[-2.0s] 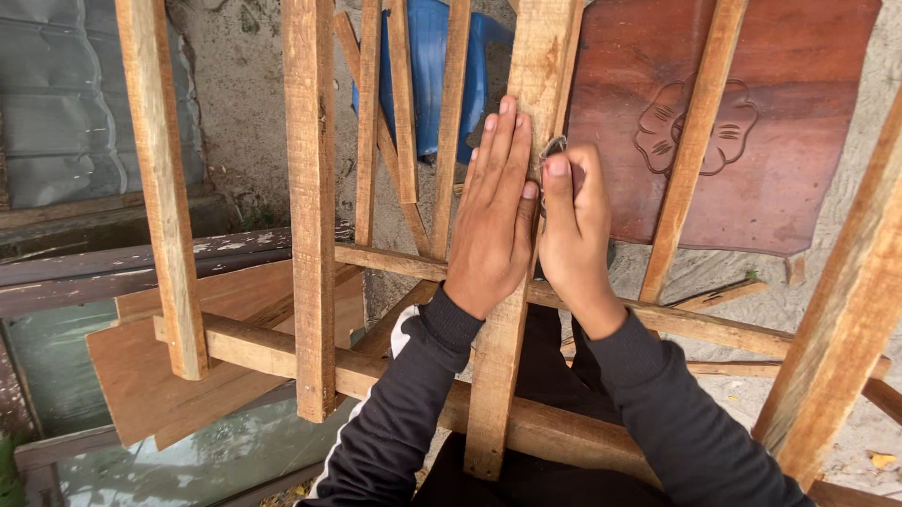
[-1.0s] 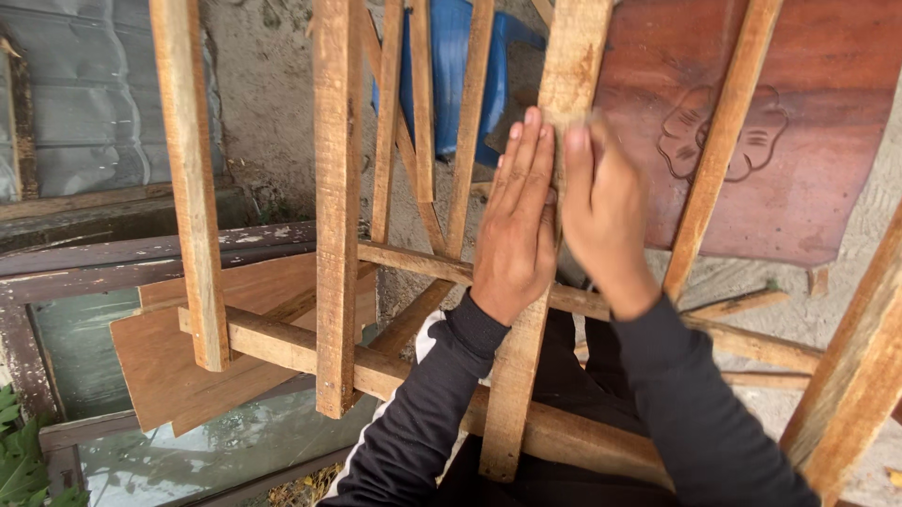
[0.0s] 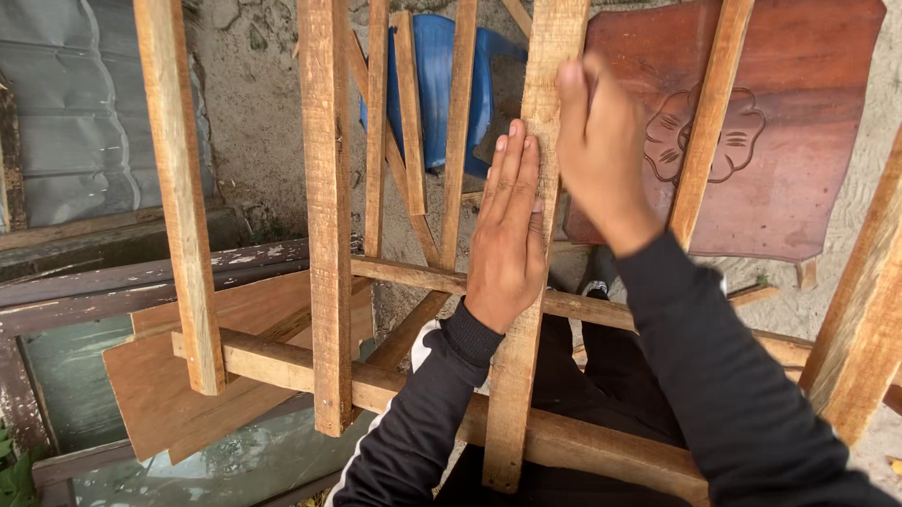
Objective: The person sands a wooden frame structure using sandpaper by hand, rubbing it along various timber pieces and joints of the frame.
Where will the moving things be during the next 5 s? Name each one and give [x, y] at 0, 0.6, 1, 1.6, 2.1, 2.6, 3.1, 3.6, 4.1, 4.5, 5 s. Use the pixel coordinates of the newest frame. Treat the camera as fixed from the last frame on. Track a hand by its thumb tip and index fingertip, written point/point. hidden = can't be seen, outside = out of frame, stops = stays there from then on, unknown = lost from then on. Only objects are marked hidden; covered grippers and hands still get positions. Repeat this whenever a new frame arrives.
folded piece of sandpaper: hidden hidden hidden [562, 202] [553, 163] [544, 121] [533, 74] [514, 140] [508, 99] [502, 72] [503, 126]
left hand: [521, 209]/[527, 133] [517, 196]/[521, 130] [518, 206]/[525, 132] [524, 201]/[524, 130] [519, 190]/[525, 124] [531, 246]/[484, 186] [541, 273]/[481, 209] [532, 257]/[478, 192] [530, 252]/[482, 190] [534, 258]/[505, 189] [531, 256]/[499, 192]
right hand: [566, 69]/[563, 103] [555, 173]/[545, 192] [573, 112]/[566, 140] [566, 203]/[541, 215] [554, 155]/[547, 179] [551, 52]/[559, 57] [514, 72]/[552, 89] [503, 192]/[516, 177] [556, 141]/[509, 111] [533, 85]/[507, 77] [566, 78]/[569, 83]

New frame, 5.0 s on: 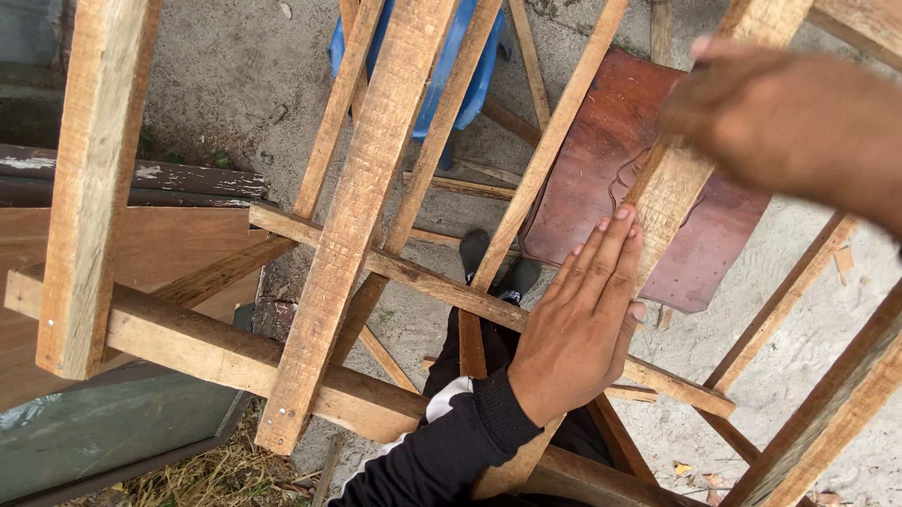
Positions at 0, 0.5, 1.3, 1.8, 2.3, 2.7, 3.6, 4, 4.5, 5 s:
folded piece of sandpaper: [643, 153] [619, 205] [667, 136] [631, 226] [611, 237] [602, 250] [737, 170] [784, 115] [762, 105] [715, 207]
left hand: [638, 303]/[635, 227] [637, 300]/[592, 210] [636, 310]/[578, 228] [616, 323]/[565, 244] [614, 338]/[554, 255] [615, 338]/[553, 255] [646, 278]/[649, 199] [658, 258]/[674, 189] [657, 247]/[672, 178] [650, 249]/[665, 183]
right hand: [707, 125]/[698, 130] [645, 207]/[613, 198] [665, 174]/[643, 174] [633, 217]/[641, 215] [633, 221]/[620, 231] [618, 226]/[608, 222] [733, 153]/[714, 164] [791, 85]/[741, 106] [756, 105]/[720, 122] [707, 196]/[679, 209]

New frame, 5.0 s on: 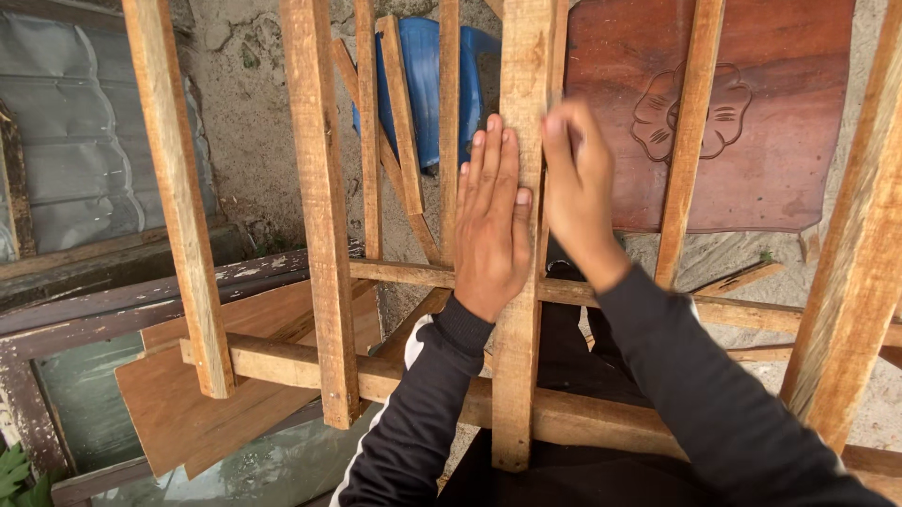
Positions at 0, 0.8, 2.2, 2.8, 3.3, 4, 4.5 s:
folded piece of sandpaper: [569, 130] [547, 183] [538, 354] [529, 392] [552, 431] [618, 431] [567, 397]
left hand: [519, 189]/[506, 130] [514, 315]/[496, 263] [494, 364]/[498, 333] [496, 354]/[502, 325] [495, 354]/[502, 315] [495, 362]/[498, 331] [521, 379]/[508, 336]
right hand: [550, 124]/[545, 144] [536, 192]/[533, 206] [531, 347]/[529, 357] [518, 399]/[530, 381] [576, 459]/[545, 424] [592, 443]/[596, 419] [586, 422]/[568, 390]

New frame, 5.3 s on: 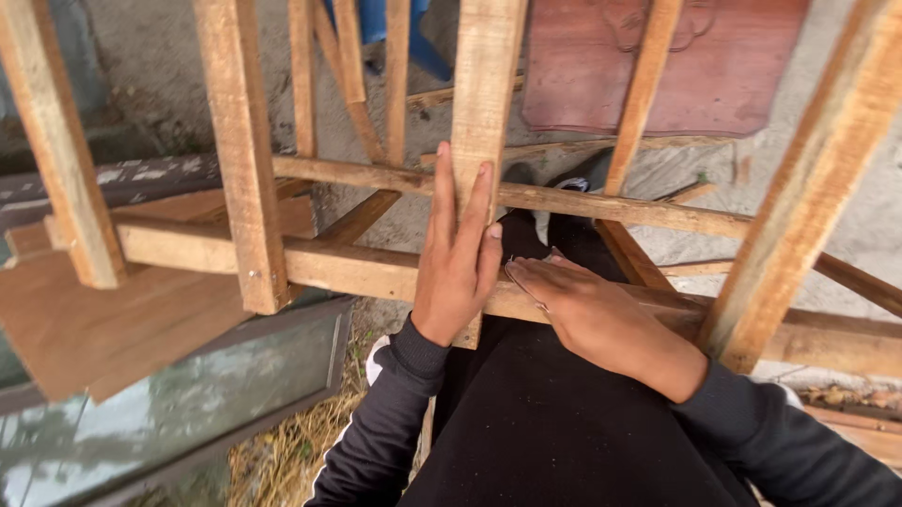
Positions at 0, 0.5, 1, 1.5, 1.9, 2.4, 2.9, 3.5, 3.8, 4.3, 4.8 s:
folded piece of sandpaper: [524, 276] [715, 307] [781, 351] [824, 348] [882, 353] outside outside outside outside outside outside
left hand: [490, 225]/[487, 162] [484, 233]/[475, 180] [492, 224]/[490, 180] [805, 396]/[851, 340] [835, 394]/[860, 342] [822, 397]/[842, 335] outside outside outside outside outside
right hand: [542, 302]/[515, 265] [749, 353]/[675, 305] [751, 374]/[770, 342] [840, 393]/[833, 345] [867, 388]/[876, 346] outside outside outside outside outside outside

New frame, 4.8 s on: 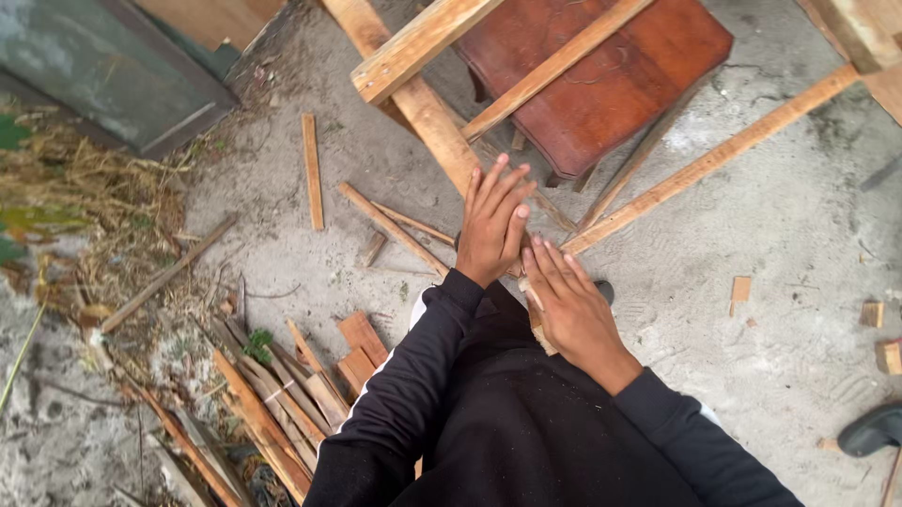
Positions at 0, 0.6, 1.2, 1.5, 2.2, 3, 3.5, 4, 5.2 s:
folded piece of sandpaper: [537, 293] [492, 206] [451, 159] [433, 114] [381, 39] outside outside outside outside
left hand: [522, 205]/[533, 183] [464, 166]/[473, 138] [413, 156]/[427, 130] [380, 136]/[383, 93] [341, 93]/[353, 54] [449, 45]/[423, 4] [442, 38]/[419, 2] [443, 37]/[415, 2] outside
right hand: [530, 293]/[529, 249] [475, 225]/[495, 183] [437, 179]/[456, 139] [419, 143]/[434, 103] [382, 73]/[375, 28] [483, 2]/outside outside [472, 19]/outside outside

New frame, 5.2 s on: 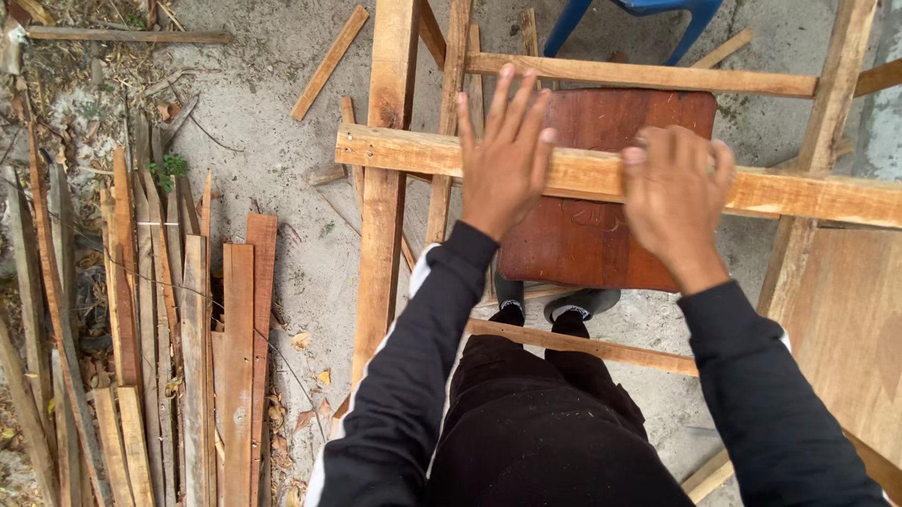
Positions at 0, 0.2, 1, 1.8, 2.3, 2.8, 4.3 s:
folded piece of sandpaper: [651, 145] [650, 150] hidden [728, 153] [820, 172] hidden outside
left hand: [547, 126]/[541, 86] [580, 115]/[567, 109] [572, 118]/[552, 153] [648, 140]/[628, 142] [653, 135]/[634, 142] [652, 136]/[634, 142] [698, 137]/[672, 142]
right hand: [621, 148]/[632, 142] [613, 144]/[630, 143] [695, 153]/[700, 164] [719, 161]/[712, 152] [788, 170]/[771, 161] [881, 167]/[865, 166] outside

